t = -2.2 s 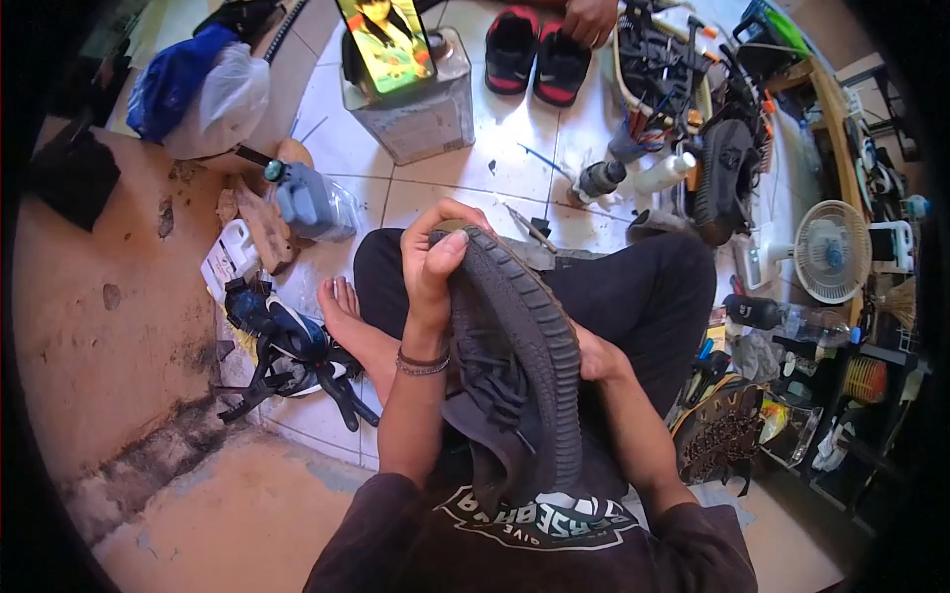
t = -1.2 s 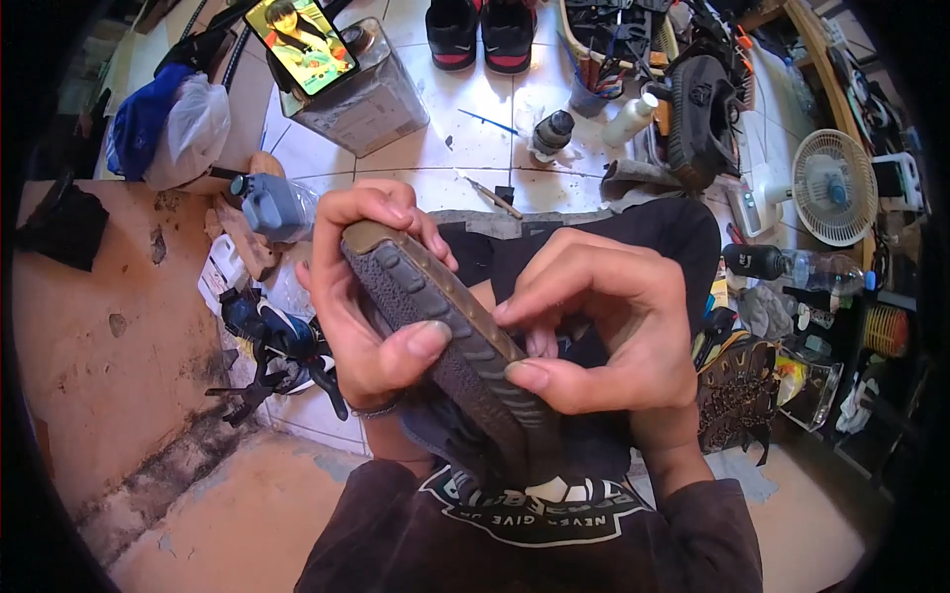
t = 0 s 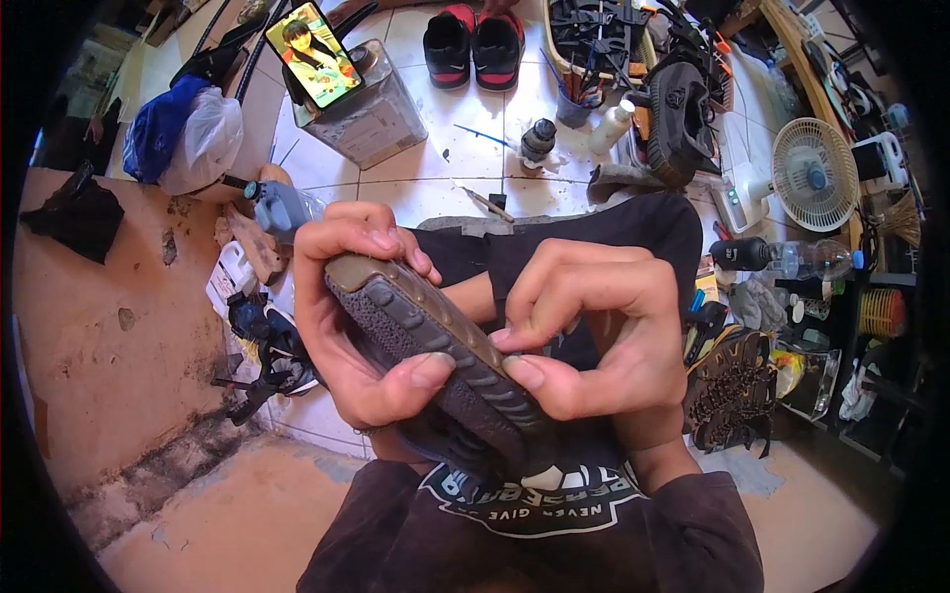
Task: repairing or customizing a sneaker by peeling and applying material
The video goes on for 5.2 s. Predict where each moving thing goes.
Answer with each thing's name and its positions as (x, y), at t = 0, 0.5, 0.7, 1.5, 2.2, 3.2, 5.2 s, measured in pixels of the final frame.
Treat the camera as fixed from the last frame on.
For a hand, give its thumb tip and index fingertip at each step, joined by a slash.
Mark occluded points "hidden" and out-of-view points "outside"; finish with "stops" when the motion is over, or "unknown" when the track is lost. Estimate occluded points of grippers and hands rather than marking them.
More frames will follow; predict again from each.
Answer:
dark grey knit sneaker: (442, 363) (429, 335) (464, 309) (512, 319) (507, 333) (498, 329) (498, 329)
wooden-handled palette knife: (488, 205) (488, 205) (488, 205) (488, 205) (482, 199) (503, 175) (485, 194)
left hand: (437, 371)/(365, 233) (399, 381)/(290, 260) (488, 356)/(370, 288) (505, 331)/(499, 277) (416, 331)/(408, 315) (468, 186)/(472, 196) (462, 193)/(468, 183)
right hand: (512, 366)/(523, 343) (475, 403)/(483, 309) (518, 335)/(525, 264) (527, 334)/(536, 278) (491, 213)/(503, 201) (524, 170)/(525, 165) (487, 198)/(480, 193)

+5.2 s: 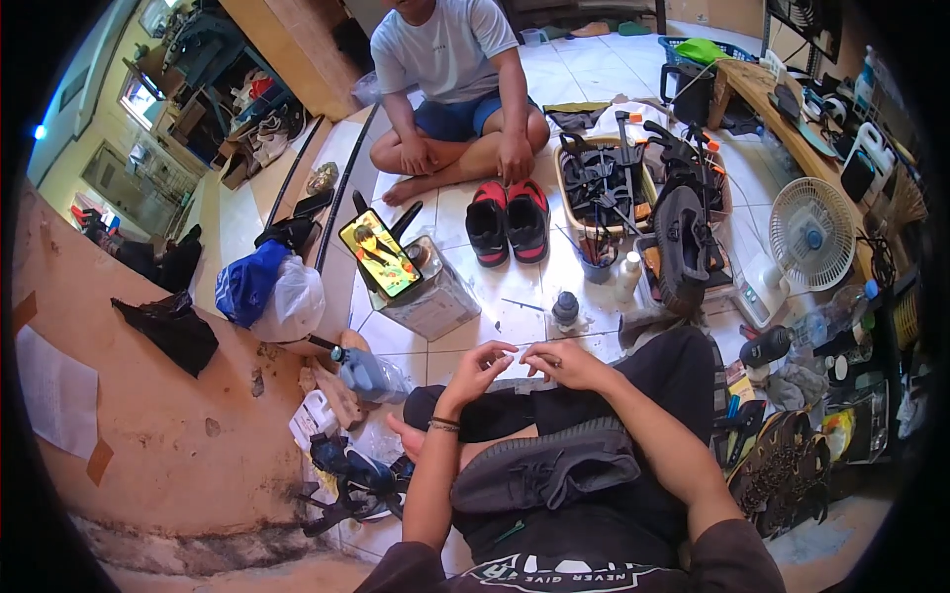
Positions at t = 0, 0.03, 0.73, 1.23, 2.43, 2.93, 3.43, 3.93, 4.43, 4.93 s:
left hand: (510, 361)/(515, 351) (512, 361)/(516, 351) (523, 360)/(527, 366) stops

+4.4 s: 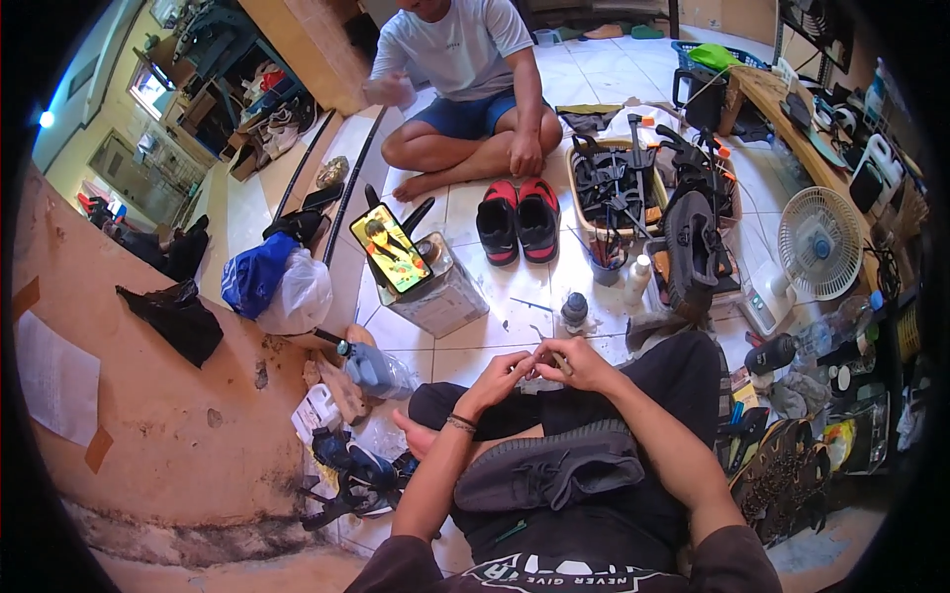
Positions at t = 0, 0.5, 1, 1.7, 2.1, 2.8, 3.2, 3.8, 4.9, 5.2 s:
left hand: (532, 359)/(533, 372) (531, 358)/(532, 371) (532, 360)/(533, 374) (528, 353)/(538, 352) (524, 356)/(540, 356) (495, 353)/(542, 357) (489, 351)/(537, 367) (482, 347)/(533, 376) (484, 346)/(527, 379) (498, 351)/(525, 385)

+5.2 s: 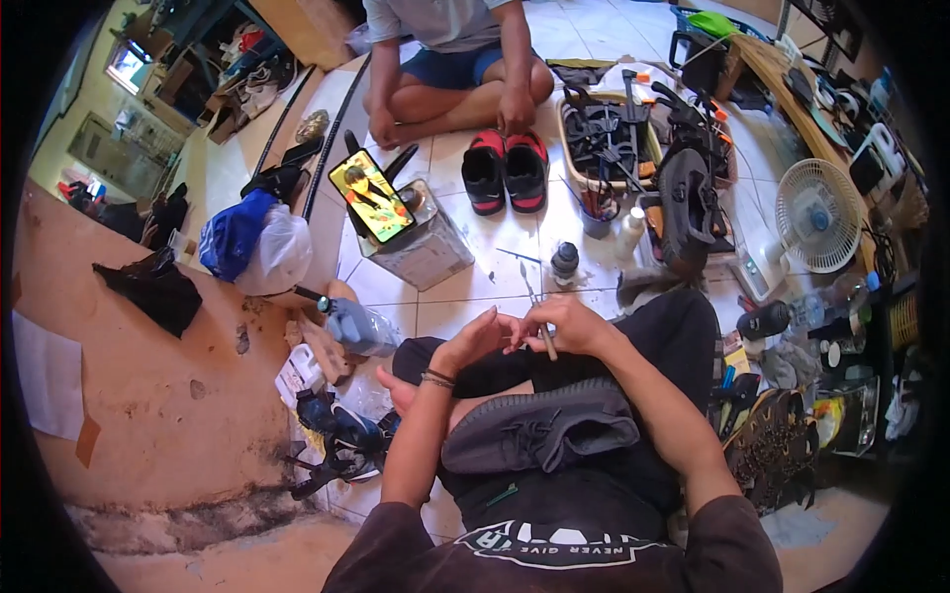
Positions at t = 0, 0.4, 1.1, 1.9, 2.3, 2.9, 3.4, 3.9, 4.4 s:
left hand: (489, 304)/(517, 341) (501, 311)/(523, 347) (511, 313)/(534, 314) (524, 337)/(532, 328) (520, 332)/(531, 311) (525, 342)/(534, 315) (530, 343)/(539, 307) (528, 339)/(533, 305) (530, 337)/(532, 310)
right hand: (532, 339)/(528, 329) (539, 345)/(537, 338) (532, 321)/(537, 307) (533, 327)/(541, 311) (532, 319)/(541, 301) stops

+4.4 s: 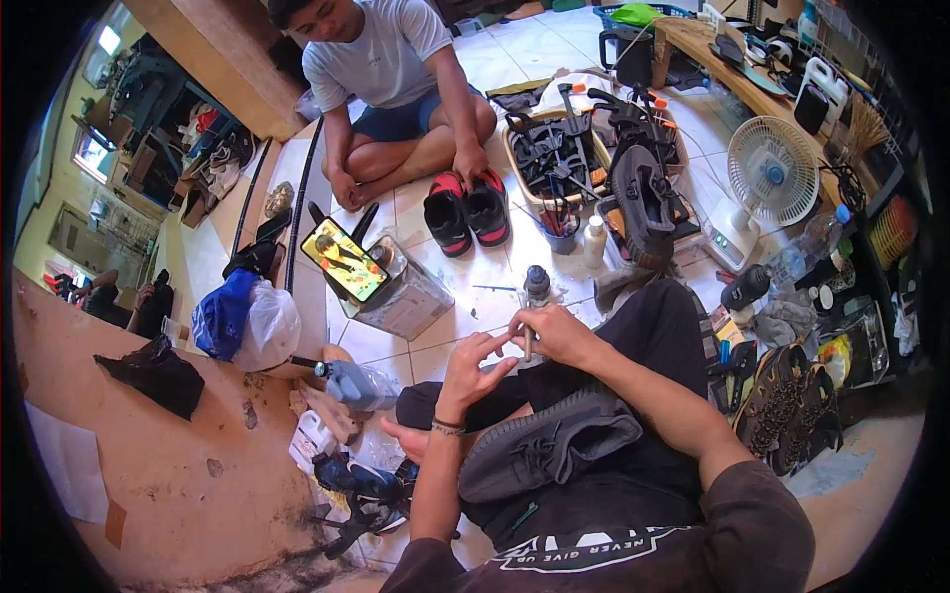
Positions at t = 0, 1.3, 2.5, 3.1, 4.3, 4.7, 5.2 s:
wooden-handled palette knife: (527, 337) (528, 339) (525, 331) (528, 338) (575, 311) (611, 290) (571, 257)
left hand: (514, 361)/(510, 336) (520, 372)/(520, 348) (521, 371)/(515, 330) (490, 363)/(508, 338) (425, 405)/(433, 402) (410, 462)/(422, 456) (459, 280)/(463, 289)
right hand: (513, 338)/(518, 329) (526, 358)/(526, 342) (513, 340)/(517, 329) (505, 350)/(510, 332) (539, 308)/(548, 307) (579, 273)/(565, 287) (564, 261)/(569, 267)

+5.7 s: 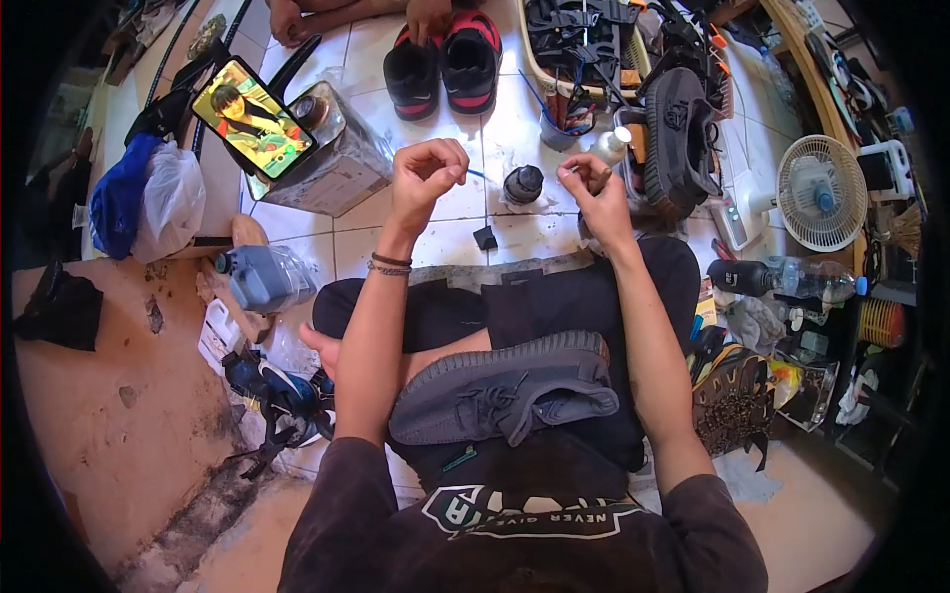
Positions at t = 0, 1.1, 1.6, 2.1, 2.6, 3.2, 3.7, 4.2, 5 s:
left hand: (461, 168)/(453, 179) (563, 262)/(560, 231) (562, 263)/(555, 226) (568, 270)/(562, 224) (573, 271)/(576, 196) (551, 292)/(564, 206) (555, 286)/(570, 217) (544, 267)/(554, 221) (535, 275)/(551, 243)
right hand: (556, 176)/(563, 173) (566, 199)/(576, 196) (561, 199)/(572, 192) (563, 200)/(575, 198) (584, 183)/(588, 191) (567, 204)/(568, 204) (561, 203)/(573, 205) (564, 221)/(569, 213) (554, 237)/(556, 235)

